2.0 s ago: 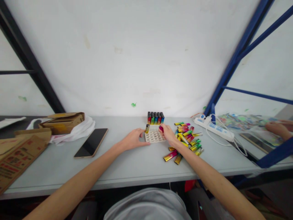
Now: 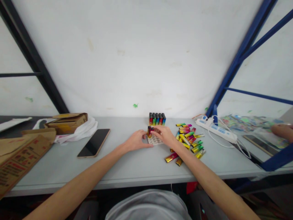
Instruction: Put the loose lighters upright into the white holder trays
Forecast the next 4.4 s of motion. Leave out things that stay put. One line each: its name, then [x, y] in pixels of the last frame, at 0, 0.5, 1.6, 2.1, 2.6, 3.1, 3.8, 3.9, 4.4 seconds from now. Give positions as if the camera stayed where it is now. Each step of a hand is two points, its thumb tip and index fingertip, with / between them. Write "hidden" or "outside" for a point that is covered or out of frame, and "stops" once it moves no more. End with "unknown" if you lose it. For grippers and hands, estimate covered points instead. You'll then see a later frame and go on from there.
magenta and gold lighter: hidden hidden [167, 115] [161, 123] [163, 124] [162, 125] [155, 128] [154, 131] [151, 131]
right hand: [151, 132]/[150, 129] [158, 129]/[158, 130] [168, 114]/[165, 114] [160, 117]/[159, 122] [157, 121]/[161, 128] [156, 122]/[160, 129] [152, 126]/[155, 130] [151, 128]/[155, 132] [149, 135]/[151, 134]

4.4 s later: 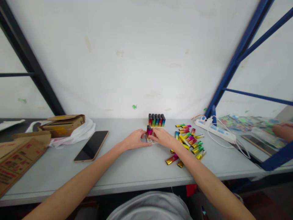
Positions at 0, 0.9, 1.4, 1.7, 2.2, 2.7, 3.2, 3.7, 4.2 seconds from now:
yellow-gold lighter: hidden [182, 134] [165, 122] [159, 125] [161, 129] [163, 129] [162, 128] [157, 133] [151, 134]
right hand: [149, 136]/[151, 136] [182, 140]/[185, 140] [164, 123]/[164, 128] [160, 125]/[159, 124] [159, 122]/[157, 127] [158, 126]/[164, 132] [157, 127]/[163, 132] [153, 128]/[157, 133] [151, 134]/[155, 139]

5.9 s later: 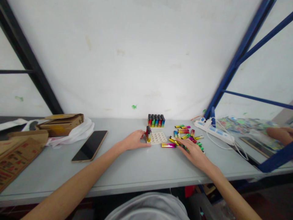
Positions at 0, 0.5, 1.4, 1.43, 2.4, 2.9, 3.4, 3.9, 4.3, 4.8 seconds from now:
blue and gold lighter: [174, 141] [168, 130] [156, 127] [156, 127] [160, 130] [158, 130] [151, 136] [149, 139] stops
right hand: [180, 147]/[174, 139] [167, 129]/[164, 132] [156, 126]/[156, 131] [156, 126]/[155, 130] [158, 124]/[161, 133] [157, 123]/[154, 129] [149, 133]/[150, 135] [150, 138]/[153, 140] [150, 140]/[154, 140] [169, 150]/[168, 146]

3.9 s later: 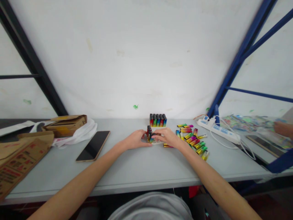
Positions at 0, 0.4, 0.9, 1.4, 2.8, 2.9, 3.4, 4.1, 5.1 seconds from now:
pink and gold lighter: [168, 145] [168, 145] [168, 145] [166, 126] [165, 128] [165, 128] [160, 129] [154, 133] [153, 134]
left hand: [152, 146]/[147, 138] [152, 145]/[147, 139] [150, 145]/[145, 138] [148, 149]/[144, 141] [150, 151]/[146, 140] stops
right hand: [152, 138]/[155, 139] [152, 139]/[156, 140] [171, 149]/[171, 145] [163, 127]/[163, 128] [161, 122]/[163, 132] [162, 122]/[163, 132] [155, 126]/[154, 129] [153, 136]/[151, 133] [166, 126]/[167, 128]

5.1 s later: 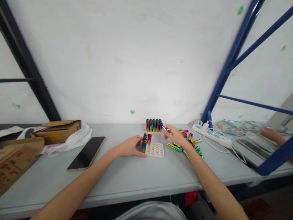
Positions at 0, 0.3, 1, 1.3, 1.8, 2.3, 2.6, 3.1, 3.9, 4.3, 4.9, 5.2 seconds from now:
yellow-gold lighter: [165, 130] [161, 129] [161, 134] [162, 133] [155, 140] [149, 141] stops
green and gold lighter: hidden hidden hidden hidden hidden hidden hidden [169, 144] [158, 132] [155, 134] [159, 133] [159, 132]
right hand: [162, 131]/[163, 133] [158, 128]/[160, 133] [156, 131]/[160, 139] [157, 131]/[160, 137] [151, 136]/[154, 140] [148, 143]/[152, 144] [152, 143]/[156, 144] [166, 146]/[165, 143] [156, 133]/[157, 132] [154, 132]/[154, 131] [156, 128]/[155, 131] [158, 124]/[159, 136]

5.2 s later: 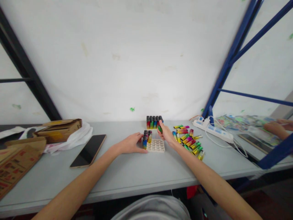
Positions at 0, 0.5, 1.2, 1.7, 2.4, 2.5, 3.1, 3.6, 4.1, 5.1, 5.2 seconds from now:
green and gold lighter: [160, 129] [158, 130] [158, 130] [151, 138] [149, 141] [150, 141] [150, 141] [150, 141] [150, 141] hidden hidden
blue and gold lighter: hidden hidden hidden hidden hidden hidden [166, 130] [162, 127] [160, 131] [150, 141] [150, 142]
right hand: [159, 121]/[160, 132] [157, 124]/[159, 134] [154, 127]/[154, 131] [150, 133]/[151, 133] [166, 122]/[166, 123] [173, 126]/[173, 125] [163, 129]/[162, 128] [157, 124]/[161, 133] [155, 129]/[160, 135] [149, 138]/[149, 136] [149, 139]/[149, 136]

